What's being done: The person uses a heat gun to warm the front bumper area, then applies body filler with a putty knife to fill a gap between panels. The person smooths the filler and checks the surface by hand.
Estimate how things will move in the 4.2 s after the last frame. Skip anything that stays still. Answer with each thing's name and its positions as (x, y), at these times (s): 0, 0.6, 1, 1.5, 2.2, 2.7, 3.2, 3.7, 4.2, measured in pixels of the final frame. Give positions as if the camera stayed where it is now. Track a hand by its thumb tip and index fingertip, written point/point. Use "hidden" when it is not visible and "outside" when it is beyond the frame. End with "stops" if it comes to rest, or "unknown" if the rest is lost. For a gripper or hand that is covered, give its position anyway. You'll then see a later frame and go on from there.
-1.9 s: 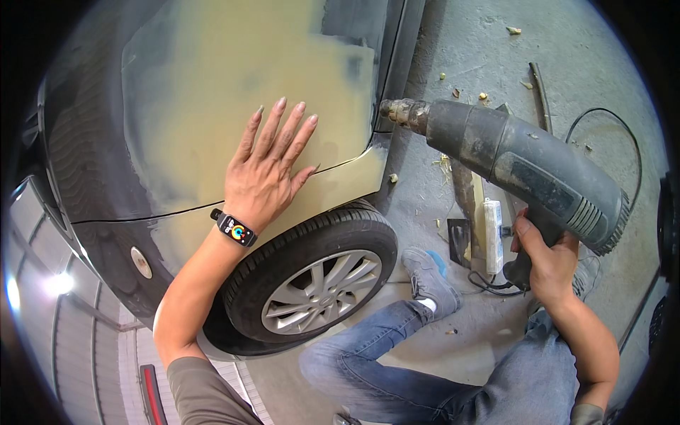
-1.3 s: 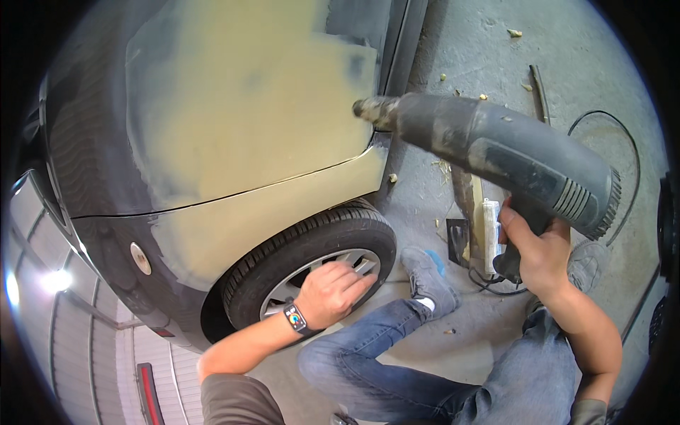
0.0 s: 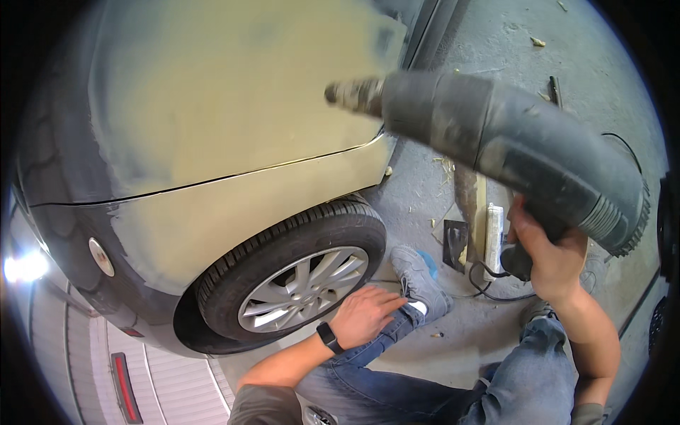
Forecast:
dark gray heat gun: (515, 138) (539, 116) (533, 140) (535, 130) (545, 118) (551, 132) (555, 150) (564, 145) (565, 135)
left hand: (391, 320)/(406, 300) (394, 320)/(408, 299) (395, 320)/(409, 299) (396, 320)/(409, 299) (397, 314)/(409, 290) (272, 131)/(275, 58) (299, 50)/outside (313, 57)/(318, 1) (302, 75)/(311, 12)
right hand: (517, 209)/(517, 195) (539, 189)/(536, 182) (526, 195)/(530, 189) (530, 199)/(532, 191) (544, 197)/(541, 192) (544, 203)/(542, 197) (548, 212)/(545, 203) (553, 205)/(550, 197) (554, 203)/(550, 197)

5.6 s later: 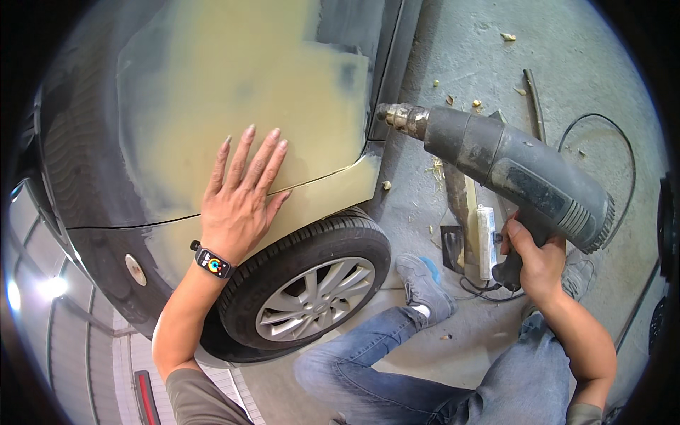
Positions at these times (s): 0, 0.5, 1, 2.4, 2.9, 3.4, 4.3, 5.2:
dark gray heat gun: (515, 168) (514, 167) (519, 186) (466, 211) (413, 205) (437, 207) (335, 239) (263, 261)
left hand: (284, 194)/(285, 141) (282, 201)/(285, 152) (264, 156)/(264, 105) (256, 246)/(241, 205) (207, 249)/(171, 218) (214, 244)/(182, 212) (383, 366)/(375, 363) (458, 324)/(452, 308)
right hand: (509, 226)/(510, 223) (511, 227)/(510, 224) (518, 235)/(517, 232) (471, 269)/(467, 256) (435, 279)/(423, 260) (452, 270)/(448, 257) (367, 296)/(356, 277) (358, 325)/(374, 316)

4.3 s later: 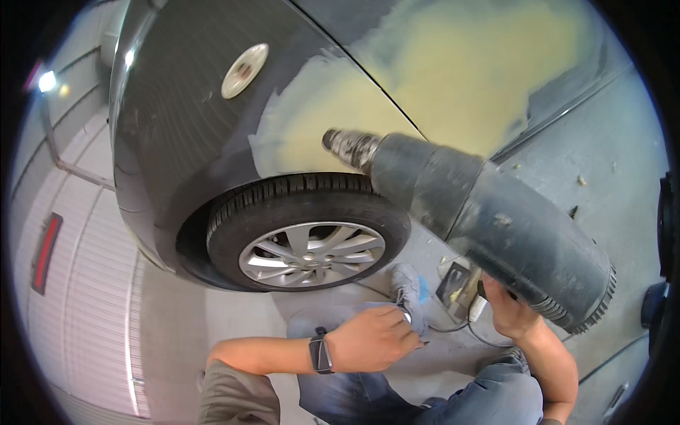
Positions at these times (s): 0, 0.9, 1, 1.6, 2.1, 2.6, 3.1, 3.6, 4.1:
dark gray heat gun: (489, 218) (537, 203) (521, 223) (519, 249) (519, 246) (494, 263) (491, 263) (503, 260) (507, 253)
left hand: (405, 347)/(401, 342) (478, 333)/(475, 320) (480, 331)/(479, 320) (454, 337)/(459, 330) (447, 346)/(449, 342) (429, 363)/(439, 345) (423, 364)/(429, 348) (419, 365)/(426, 348) (417, 364)/(425, 347)
right hand: (482, 271)/(482, 253) (510, 283)/(516, 282) (510, 291)/(516, 292) (501, 286)/(496, 287) (500, 285)/(503, 277) (477, 291)/(479, 289) (470, 292)/(470, 296) (476, 285)/(473, 290) (486, 276)/(482, 282)

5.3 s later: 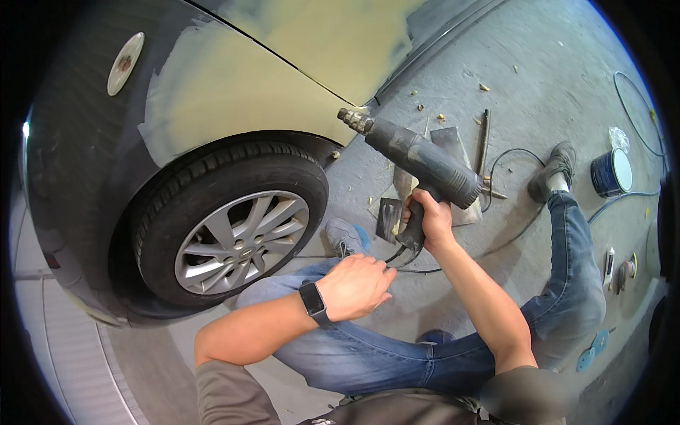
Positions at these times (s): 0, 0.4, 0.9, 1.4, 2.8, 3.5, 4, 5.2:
dark gray heat gun: (423, 163) (415, 152) (441, 153) (518, 163) (537, 136) (525, 121) stops
black putty spreader with yellow filler: (389, 220) (389, 220) (389, 220) (389, 220) (387, 231) (382, 219) (420, 201) (434, 194)
thin gray metal scraper blade: hidden hidden hidden hidden hidden (381, 187) (434, 164) (314, 40)
left hand: (387, 297)/(386, 277) (384, 294)/(385, 274) (383, 286)/(378, 269) (388, 275)/(382, 261) (384, 227)/(368, 214) (377, 212)/(375, 204) (414, 194)/(409, 195) (416, 187)/(425, 188)
right hand: (414, 190)/(412, 198) (406, 190)/(405, 195) (415, 190)/(416, 187) (481, 172)/(482, 164) (548, 156)/(542, 160) (505, 187)/(503, 180) (444, 162)/(447, 182) (338, 45)/(323, 28)

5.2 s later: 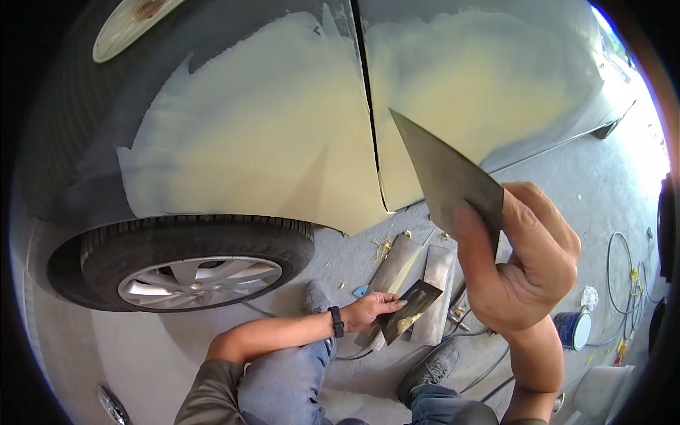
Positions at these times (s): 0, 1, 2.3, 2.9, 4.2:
black putty spreader with yellow filler: (410, 311) (403, 315) (399, 301) (396, 304) (377, 294)
thin gray metal scraper blade: (452, 181) (413, 188) (424, 162) (415, 194) (466, 244)
left hand: (400, 303)/(407, 307) (396, 303)/(400, 308) (389, 291)/(399, 294) (390, 292)/(399, 295) (365, 287)/(382, 276)
right hand: (471, 208)/(479, 183) (434, 217)/(436, 197) (440, 190)/(445, 165) (430, 217)/(431, 201) (472, 256)/(479, 252)

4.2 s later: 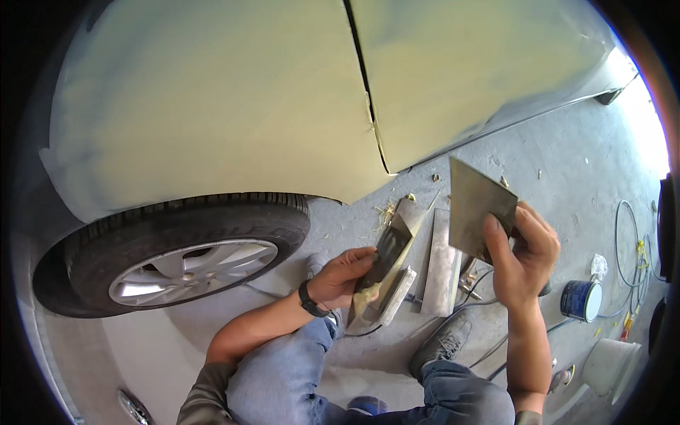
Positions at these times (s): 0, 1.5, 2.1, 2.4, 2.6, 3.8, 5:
black putty spreader with yellow filler: (380, 271) (380, 284) (383, 287) (383, 287) (384, 287) (385, 291) (378, 291)
thin gray metal scraper blade: (480, 209) (443, 195) (419, 157) (417, 167) (417, 169) (408, 186) (409, 187)
left hand: (366, 262)/(385, 248) (361, 278)/(379, 267) (366, 280)/(384, 272) (366, 280)/(384, 273) (366, 280)/(384, 272) (370, 283)/(387, 276) (362, 282)/(385, 280)
right hand: (488, 224)/(496, 220) (465, 221)/(464, 193) (439, 182)/(435, 149) (438, 189)/(431, 158) (436, 191)/(430, 162) (422, 204)/(415, 184) (420, 205)/(416, 191)

